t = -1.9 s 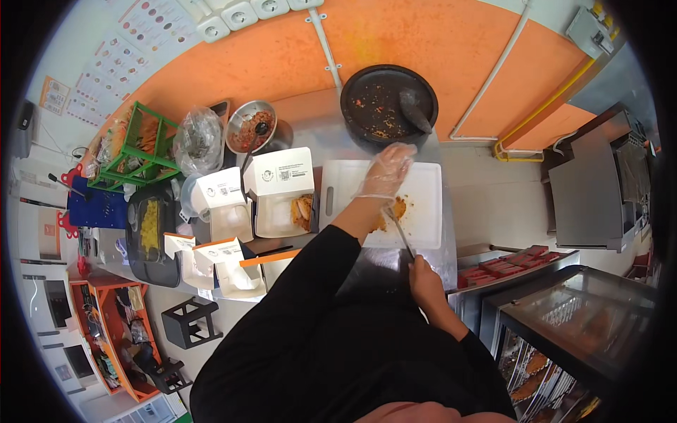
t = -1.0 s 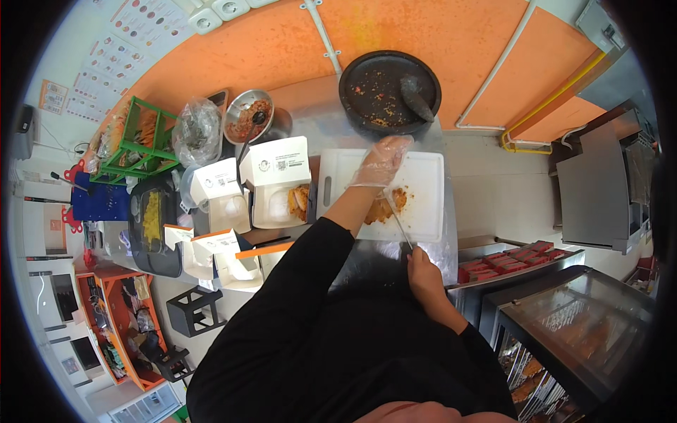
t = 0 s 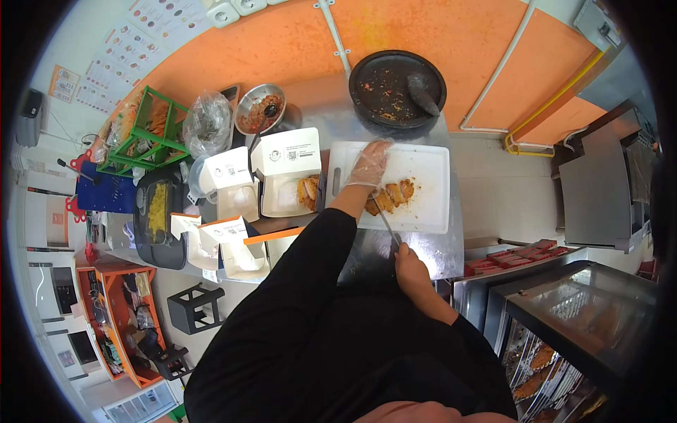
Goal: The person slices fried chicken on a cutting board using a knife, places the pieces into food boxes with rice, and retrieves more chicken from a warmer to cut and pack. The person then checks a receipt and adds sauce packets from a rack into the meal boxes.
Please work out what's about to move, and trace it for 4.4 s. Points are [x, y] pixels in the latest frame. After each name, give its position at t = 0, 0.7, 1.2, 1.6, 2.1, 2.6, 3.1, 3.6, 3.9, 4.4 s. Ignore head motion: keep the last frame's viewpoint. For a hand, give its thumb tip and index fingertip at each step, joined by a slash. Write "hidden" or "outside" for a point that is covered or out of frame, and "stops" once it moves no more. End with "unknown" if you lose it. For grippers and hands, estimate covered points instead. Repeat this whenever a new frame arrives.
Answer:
large kitchen knife: [388, 226] [384, 225] [390, 224] [444, 214] [446, 224] [443, 227] [440, 211] [424, 210] [426, 220] [452, 230]
sliced fried chicken fillet: [390, 197] [390, 197] [390, 197] [394, 193] [393, 194] [390, 194] [295, 236] [256, 257] [260, 258] [259, 262]
left hand: [387, 155]/[392, 144] [380, 155]/[385, 145] [371, 139]/[369, 127] [391, 209]/[377, 183] [386, 209]/[379, 187] [388, 197]/[377, 188] [317, 238]/[312, 217] [271, 263]/[269, 251] [265, 258]/[260, 243] [319, 231]/[315, 215]
right hand: [399, 255]/[404, 254] [394, 256]/[399, 254] [399, 251]/[406, 249] [440, 255]/[447, 256] [439, 264]/[445, 262] [436, 265]/[441, 266] [441, 253]/[444, 248] [430, 249]/[433, 250] [430, 258]/[433, 259] [448, 255]/[451, 253]

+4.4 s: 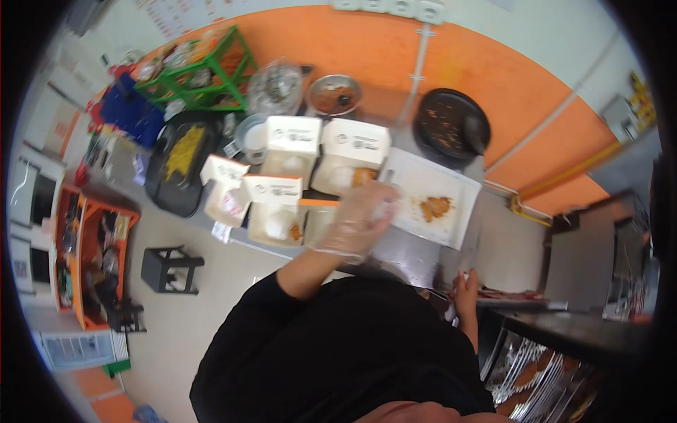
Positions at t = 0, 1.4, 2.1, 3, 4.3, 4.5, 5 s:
large kitchen knife: [469, 252] [462, 225] [456, 234] [446, 305] [459, 420] outside hidden
metal tray of fried chicken: hidden hidden hidden [565, 406] [547, 416] stops
left hand: [391, 208]/[393, 193] [286, 217]/[277, 205] [300, 225]/[302, 221] [492, 317]/[507, 320] [527, 401]/[544, 411] [528, 397]/[546, 410] [522, 420]/[545, 418]
right hand: [461, 272]/[462, 272] [458, 259]/[459, 262] [452, 268]/[452, 271] [426, 332]/[432, 331] outside outside outside

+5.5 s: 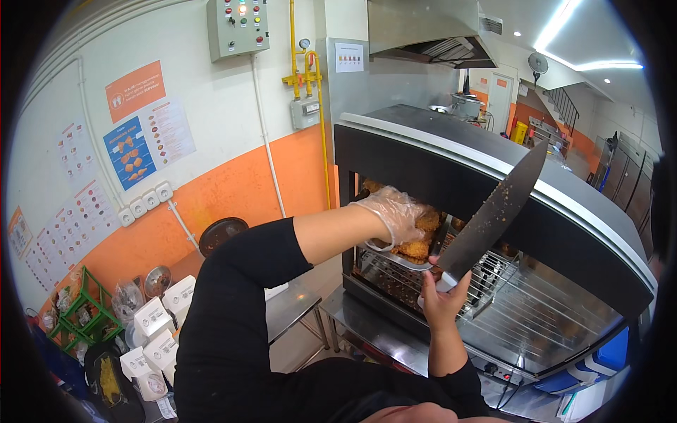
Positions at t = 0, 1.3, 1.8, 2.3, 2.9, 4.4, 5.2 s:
large kitchen knife: [492, 217] [497, 213] [508, 220] [513, 218] [519, 216] [514, 219] [520, 217]
rounded fried chicken fillet: [423, 218] [279, 186] [260, 279] [250, 278] stops
tapered fried chicken fillet: hidden hidden hidden hidden hidden [418, 218] [234, 286]
metal tray of fried chicken: [407, 233] [399, 222] [430, 211] [439, 198] [418, 245] [417, 208] [436, 211]
left hand: [418, 233]/[422, 206] [284, 195]/[284, 176] [268, 289]/[264, 284] [271, 253]/[264, 246] [393, 221]/[405, 211] [416, 234]/[423, 208] [228, 282]/[219, 282]
right hand: [424, 271]/[445, 259] [441, 263]/[469, 243] [469, 262]/[497, 245] [461, 251]/[496, 234] [450, 275]/[486, 254] [470, 272]/[500, 254] [477, 262]/[506, 245]

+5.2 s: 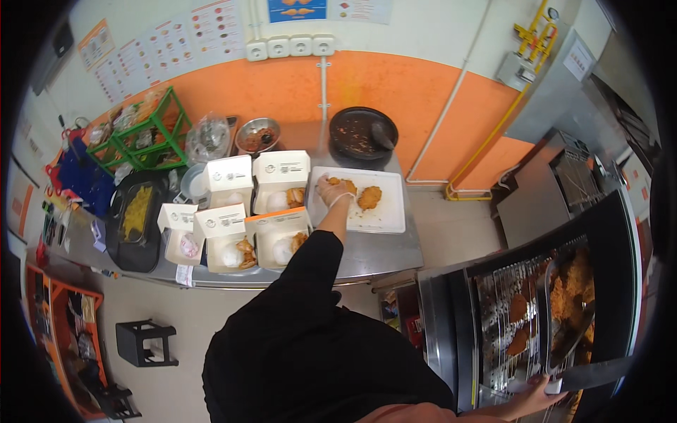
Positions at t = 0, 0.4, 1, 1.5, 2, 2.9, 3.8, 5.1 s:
large kitchen knife: [590, 375] [591, 372] outside [516, 412] [541, 320] [462, 235] [384, 223] [387, 224]
tapered fried chicken fillet: [343, 187] [345, 199] [345, 199] [345, 199] [345, 199] [324, 197] [329, 195] [329, 195]
metal tray of fried chicken: [570, 304] [549, 301] [570, 293] [564, 287] hidden hidden hidden hidden
sliding glass warmer door: outside outside outside outside [534, 373] [534, 321] stops
left hand: [339, 180]/[328, 173] [414, 211]/[401, 178] [535, 322]/[564, 314] [526, 324]/[555, 308] [358, 227]/[351, 206] [348, 203]/[343, 183] [385, 185]/[389, 178] [392, 181]/[397, 174]
right hand: [550, 372]/[568, 377] [532, 372]/[558, 376] [514, 391]/[521, 405] [488, 385]/[500, 393] [492, 320]/[509, 320] [430, 266]/[449, 258] [391, 245]/[397, 243] [393, 246]/[398, 245]

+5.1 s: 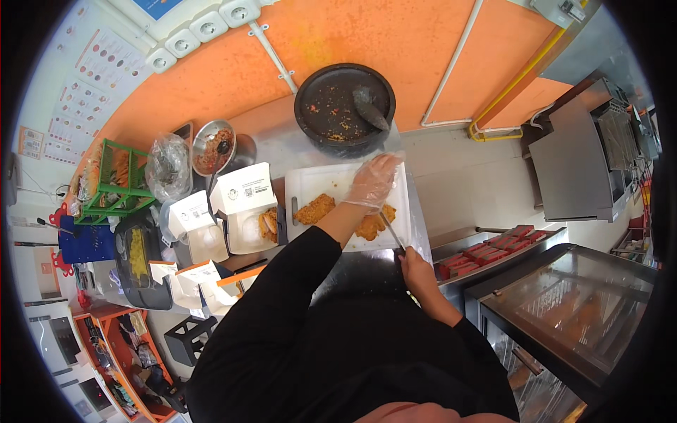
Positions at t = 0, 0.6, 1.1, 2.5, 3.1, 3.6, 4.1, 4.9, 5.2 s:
large kitchen knife: [392, 233] [400, 232] [393, 234] [377, 247] [377, 251] [386, 227] [381, 243] [374, 238] [370, 237]
left hand: [396, 173]/[402, 161] [410, 172]/[416, 163] [403, 173]/[411, 162] [367, 186]/[374, 167] [365, 199]/[371, 177] [359, 232]/[343, 213] [363, 240]/[350, 217] [363, 234]/[352, 221] [361, 234]/[352, 222]
right hand: [401, 258]/[407, 254] [404, 259]/[411, 255] [398, 262]/[405, 261] [389, 273]/[396, 270] [389, 278]/[395, 272] [398, 271]/[403, 263] [402, 280]/[410, 277] [393, 275]/[401, 271] [389, 272]/[396, 268]

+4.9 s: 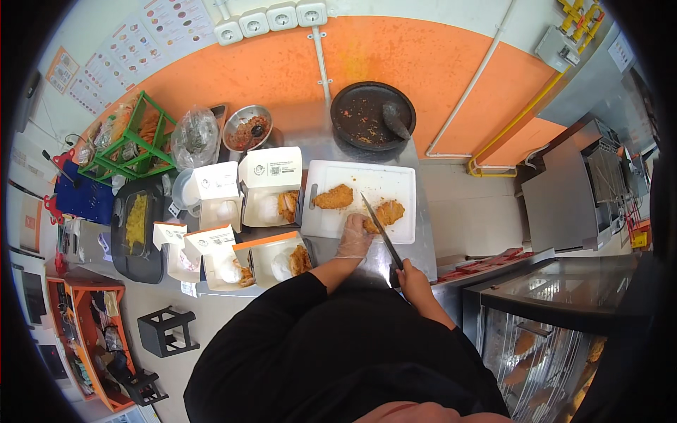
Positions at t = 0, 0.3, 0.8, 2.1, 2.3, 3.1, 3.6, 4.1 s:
large kitchen knife: [383, 235] [379, 234] [391, 222] [413, 238] [414, 234] [419, 240] [416, 240] [431, 240]
rounded fried chicken fillet: [385, 215] [385, 215] [386, 213] [388, 207] [344, 200] [242, 203] [238, 215] [237, 212]
left hand: [372, 232]/[365, 217] [371, 232]/[365, 218] [368, 227]/[359, 212] [384, 206]/[376, 197] [352, 209]/[347, 196] [244, 220]/[246, 199] [236, 210]/[234, 205] [404, 214]/[396, 196]
right hand: [397, 271]/[405, 268] [394, 268]/[400, 265] [400, 262]/[408, 258] [417, 278]/[428, 268] [417, 276]/[428, 267] [420, 280]/[430, 269] [419, 282]/[428, 275] [426, 282]/[438, 271]

